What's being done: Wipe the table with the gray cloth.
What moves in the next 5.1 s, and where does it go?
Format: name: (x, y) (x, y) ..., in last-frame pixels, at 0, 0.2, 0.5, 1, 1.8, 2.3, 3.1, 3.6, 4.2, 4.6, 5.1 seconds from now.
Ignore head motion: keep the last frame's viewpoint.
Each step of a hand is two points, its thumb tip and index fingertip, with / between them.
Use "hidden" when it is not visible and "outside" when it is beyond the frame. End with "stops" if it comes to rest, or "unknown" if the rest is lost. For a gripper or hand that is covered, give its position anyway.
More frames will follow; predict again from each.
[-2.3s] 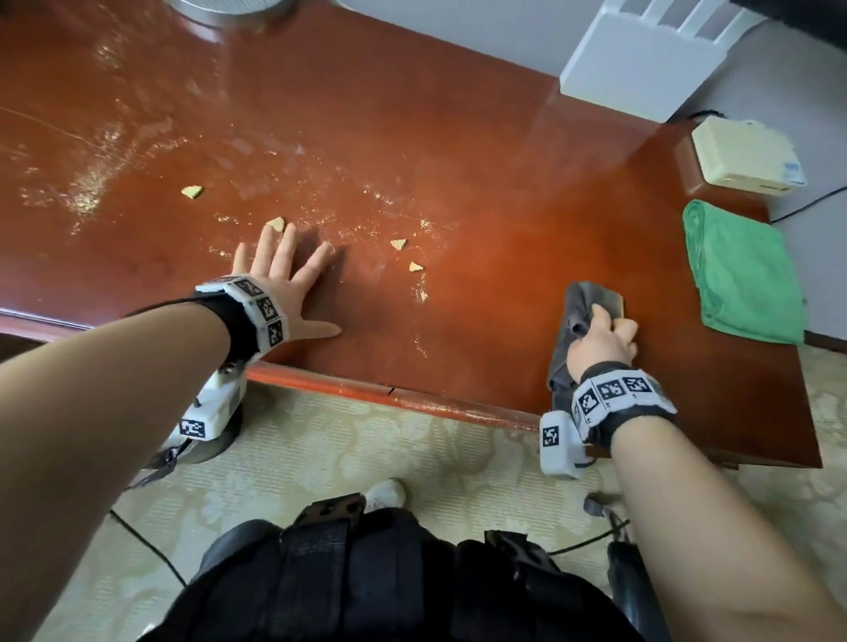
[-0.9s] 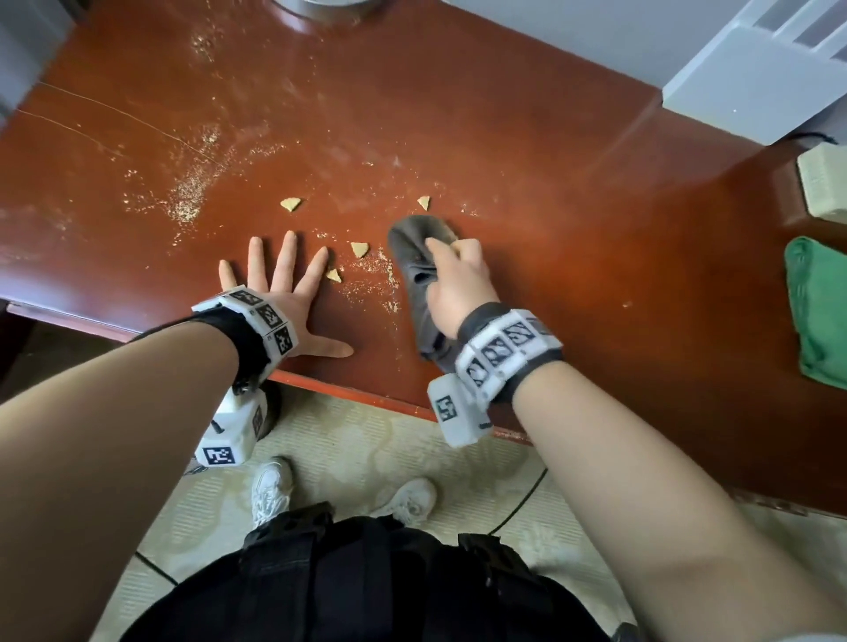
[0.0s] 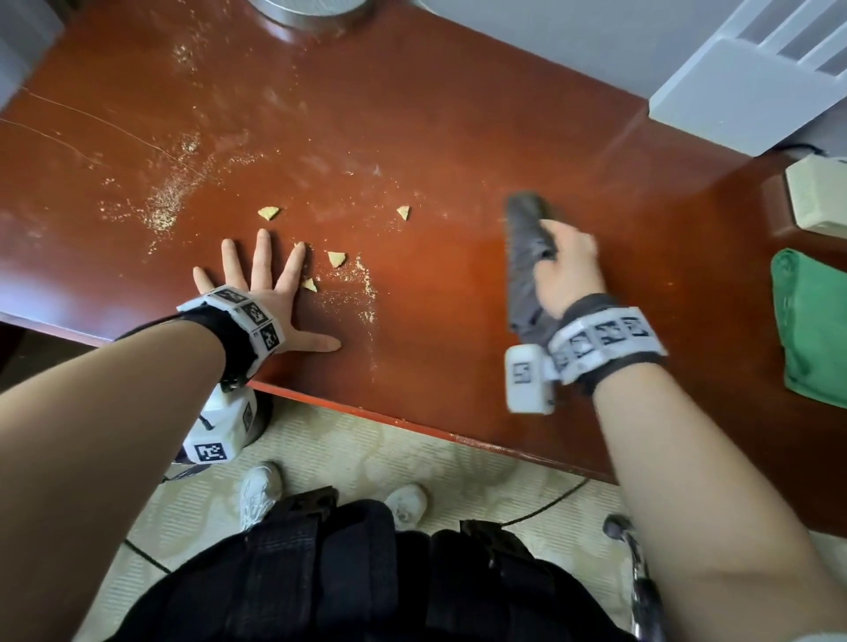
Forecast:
gray cloth: (528, 262) (597, 281) (474, 286) (669, 295) (568, 268) (526, 248) (463, 195) (440, 166) (468, 294) (341, 273) (417, 300)
cracker piece: (336, 258) (336, 258) (336, 258) (336, 258) (336, 258) (336, 258) (336, 258) (336, 258) (336, 258) (292, 294) (203, 294)
left hand: (347, 345)/(302, 242) (348, 346)/(303, 242) (365, 342)/(313, 242) (442, 348)/(387, 270) (435, 352)/(391, 270) (283, 263)/(227, 189) (290, 245)/(265, 163) (288, 246)/(264, 164) (284, 256)/(263, 164) (224, 267)/(217, 195) (215, 312)/(181, 229)
right hand: (551, 257)/(539, 222) (603, 299)/(602, 270) (503, 287)/(484, 255) (669, 307)/(683, 277) (573, 278)/(573, 244) (533, 256)/(533, 225) (474, 214)/(469, 179) (446, 178)/(444, 153) (470, 295)/(487, 259) (355, 287)/(358, 242) (417, 321)/(432, 277)

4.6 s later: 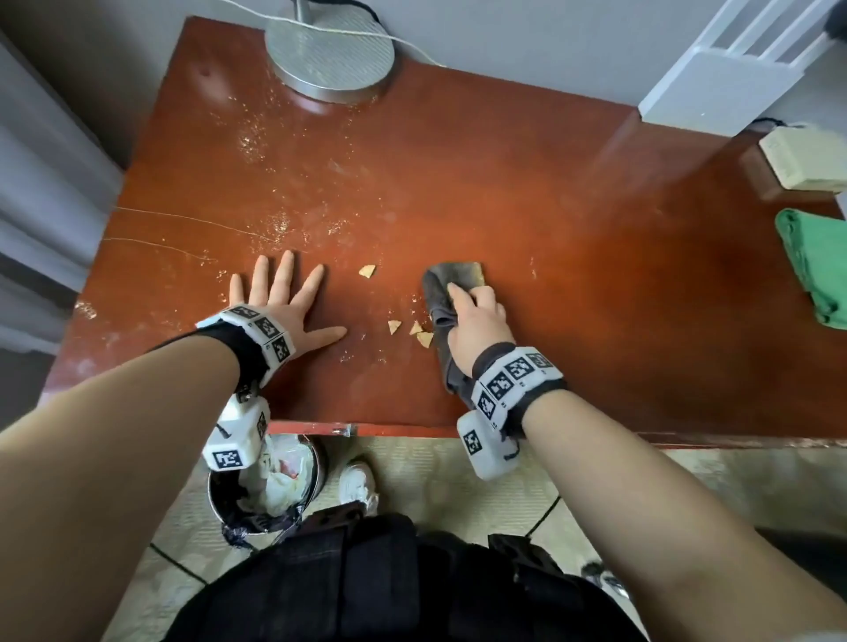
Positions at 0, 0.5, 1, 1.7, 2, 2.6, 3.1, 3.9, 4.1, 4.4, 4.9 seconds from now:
gray cloth: (447, 311) (516, 320) (569, 294) (554, 301) (459, 318) (420, 339) (306, 335) (294, 313) (271, 330) (236, 364) (272, 354)
cracker piece: (367, 271) (367, 271) (367, 271) (367, 271) (367, 271) (367, 271) (367, 271) (279, 327) (259, 355) hidden hidden
cracker piece: (416, 328) (416, 328) (416, 328) (416, 328) (416, 328) (388, 337) (264, 326) (234, 334) (225, 344) (187, 383) hidden
cracker piece: (425, 339) (388, 355) (388, 355) (388, 355) (388, 355) (388, 355) (253, 361) (237, 365) (231, 372) (197, 413) hidden
cracker piece: (393, 326) (393, 326) (393, 326) (393, 326) (393, 326) (395, 331) (342, 337) (240, 349) (231, 356) (197, 394) hidden
left hand: (350, 328)/(321, 265) (355, 371)/(300, 303) (367, 378)/(318, 284) (362, 382)/(320, 283) (355, 385)/(317, 293) (306, 422)/(270, 327) (230, 419)/(204, 314) (190, 417)/(180, 312) (189, 419)/(179, 313) (180, 436)/(179, 314) (164, 430)/(174, 324)
right hand: (467, 321)/(454, 281) (525, 338)/(522, 298) (579, 301)/(578, 273) (562, 301)/(558, 270) (479, 332)/(462, 291) (437, 358)/(432, 308) (318, 357)/(318, 308) (318, 331)/(294, 294) (296, 355)/(269, 321) (268, 388)/(235, 354) (294, 376)/(274, 329)

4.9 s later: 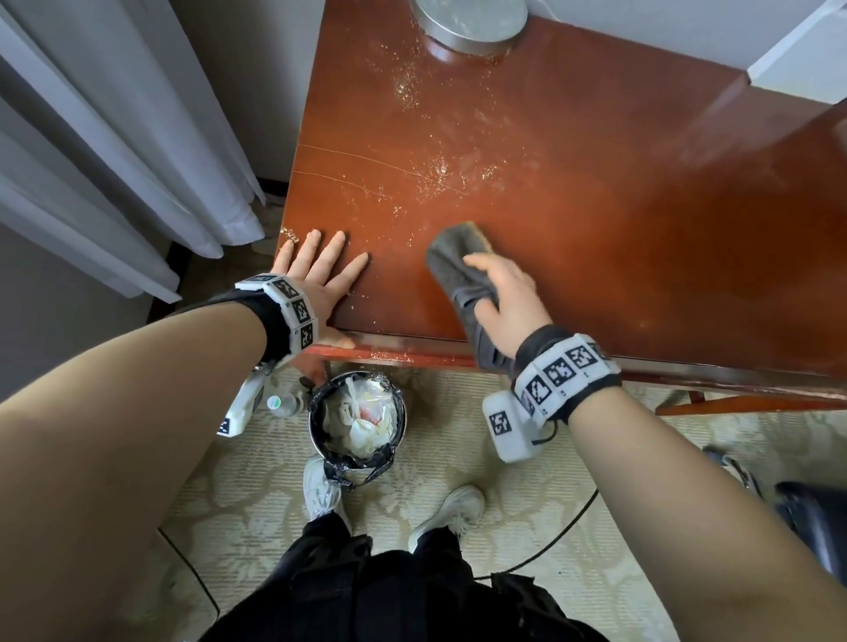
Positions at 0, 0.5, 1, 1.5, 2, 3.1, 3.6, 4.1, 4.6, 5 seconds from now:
gray cloth: (464, 278) (404, 306) (444, 257) (543, 223) (578, 205) (422, 330) (420, 291) (508, 266) (525, 194) (418, 270)
left hand: (359, 345)/(363, 252) (354, 345)/(344, 237) (348, 346)/(341, 238) (353, 352)/(348, 230) (386, 280)/(357, 214) (353, 279)/(342, 229) (348, 297)/(343, 249) (351, 292)/(344, 244) (355, 287)/(346, 237) (359, 258)/(352, 238)
right hand: (488, 298)/(465, 256) (437, 319)/(394, 291) (470, 278)/(442, 241) (546, 234)/(549, 202) (582, 205)/(585, 182) (458, 321)/(407, 320) (446, 304)/(412, 271) (517, 279)/(511, 244) (534, 203)/(524, 180) (432, 259)/(416, 231)

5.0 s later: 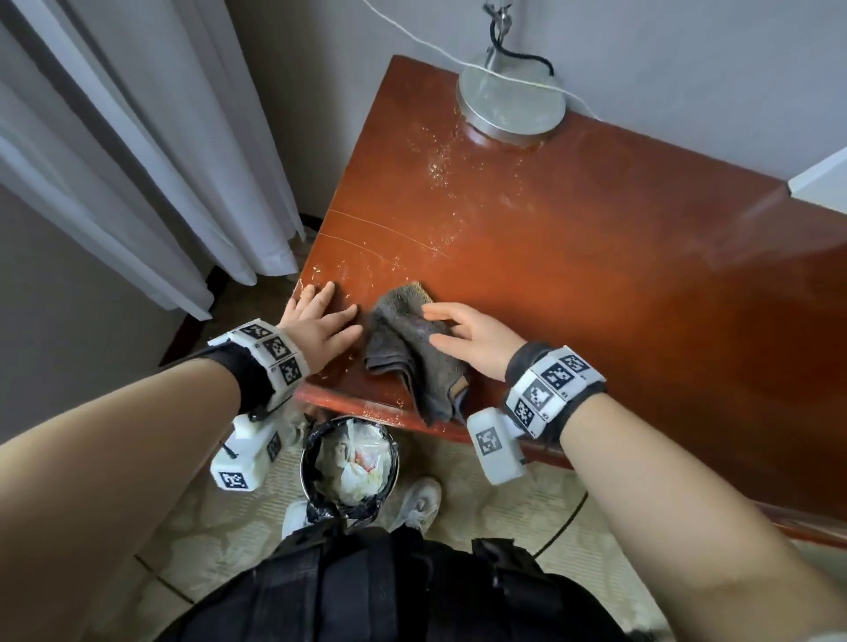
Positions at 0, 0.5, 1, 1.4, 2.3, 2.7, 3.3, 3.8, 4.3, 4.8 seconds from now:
gray cloth: (413, 347) (412, 332) (392, 333) (379, 328) (346, 313) (308, 315) (409, 311) (474, 392) (334, 314) (296, 300)
left hand: (360, 327)/(359, 304) (394, 295)/(401, 267) (371, 369)/(402, 344) (427, 356)/(408, 301) (356, 349)/(367, 299) (321, 346)/(329, 308) (371, 351)/(401, 295) (475, 404)/(483, 368) (323, 330)/(318, 299) (281, 317)/(280, 276)
right hand: (427, 340)/(419, 308) (451, 304)/(441, 282) (504, 310)/(499, 298) (456, 326)/(470, 289) (455, 327)/(473, 292) (455, 326)/(473, 291) (526, 339)/(528, 310) (524, 365)/(531, 321) (527, 351)/(530, 311) (463, 309)/(480, 271)

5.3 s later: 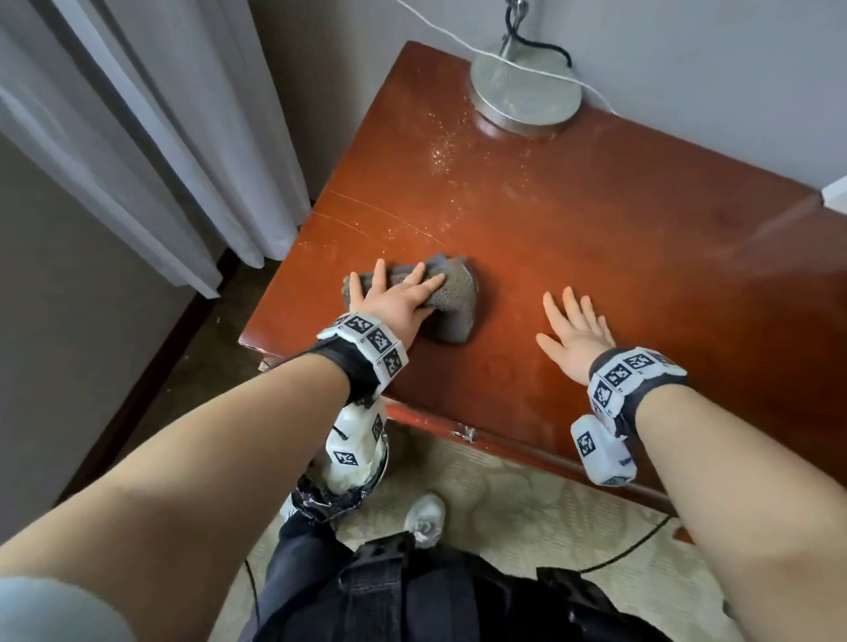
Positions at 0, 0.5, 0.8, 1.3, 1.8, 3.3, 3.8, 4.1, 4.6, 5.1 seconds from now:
gray cloth: (434, 295) (460, 375) (499, 404) (429, 273) (402, 380) (290, 205) (422, 261) (438, 255) (399, 180) (468, 227)
left hand: (431, 303)/(445, 273) (445, 355)/(459, 330) (484, 419)/(518, 392) (406, 301)/(416, 257) (384, 366)/(399, 353) (288, 223)/(283, 180) (396, 283)/(390, 216) (431, 312)/(457, 260) (401, 221)/(414, 185) (447, 249)/(485, 229)
right hand: (539, 333)/(544, 296) (544, 338)/(542, 301) (540, 340)/(541, 300) (541, 340)/(541, 301) (538, 340)/(540, 300) (484, 270)/(513, 248) (485, 272)/(514, 248) (485, 271)/(513, 248) (508, 223)/(534, 206) (509, 229)/(536, 207)

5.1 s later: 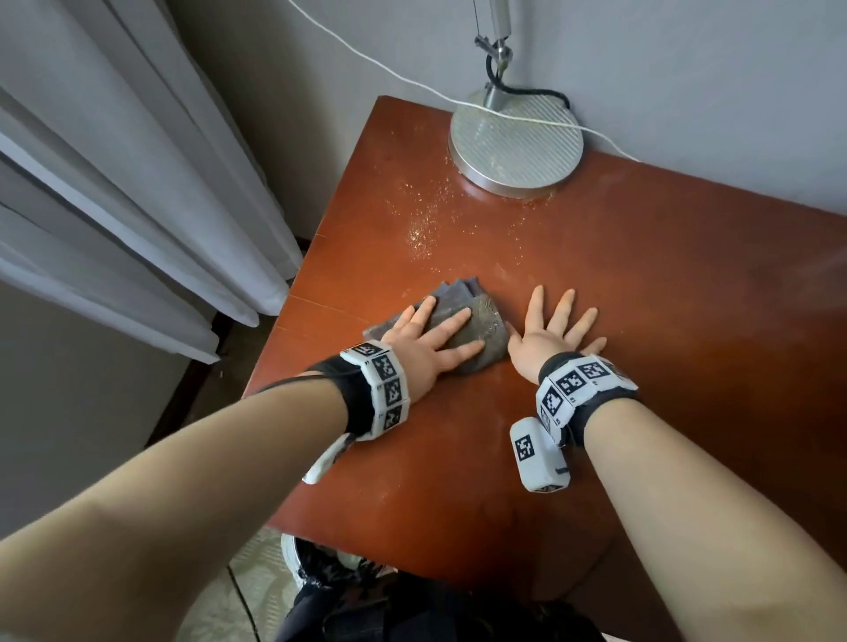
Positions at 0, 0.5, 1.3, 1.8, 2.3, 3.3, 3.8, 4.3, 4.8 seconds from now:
gray cloth: (457, 327) (378, 239) (446, 255) (346, 160) (440, 200) (440, 172) (416, 102) (366, 95) (410, 178)
left hand: (434, 355)/(477, 327) (353, 274)/(390, 237) (412, 289)/(466, 251) (325, 188)/(356, 145) (433, 241)/(454, 204) (426, 192)/(450, 173) (404, 141)/(429, 109) (350, 111)/(358, 75) (404, 215)/(432, 190)
right hand: (504, 324)/(536, 291) (528, 269)/(548, 248) (515, 253)/(544, 231) (513, 252)/(542, 230) (514, 251)/(544, 227) (511, 234)/(541, 213) stops

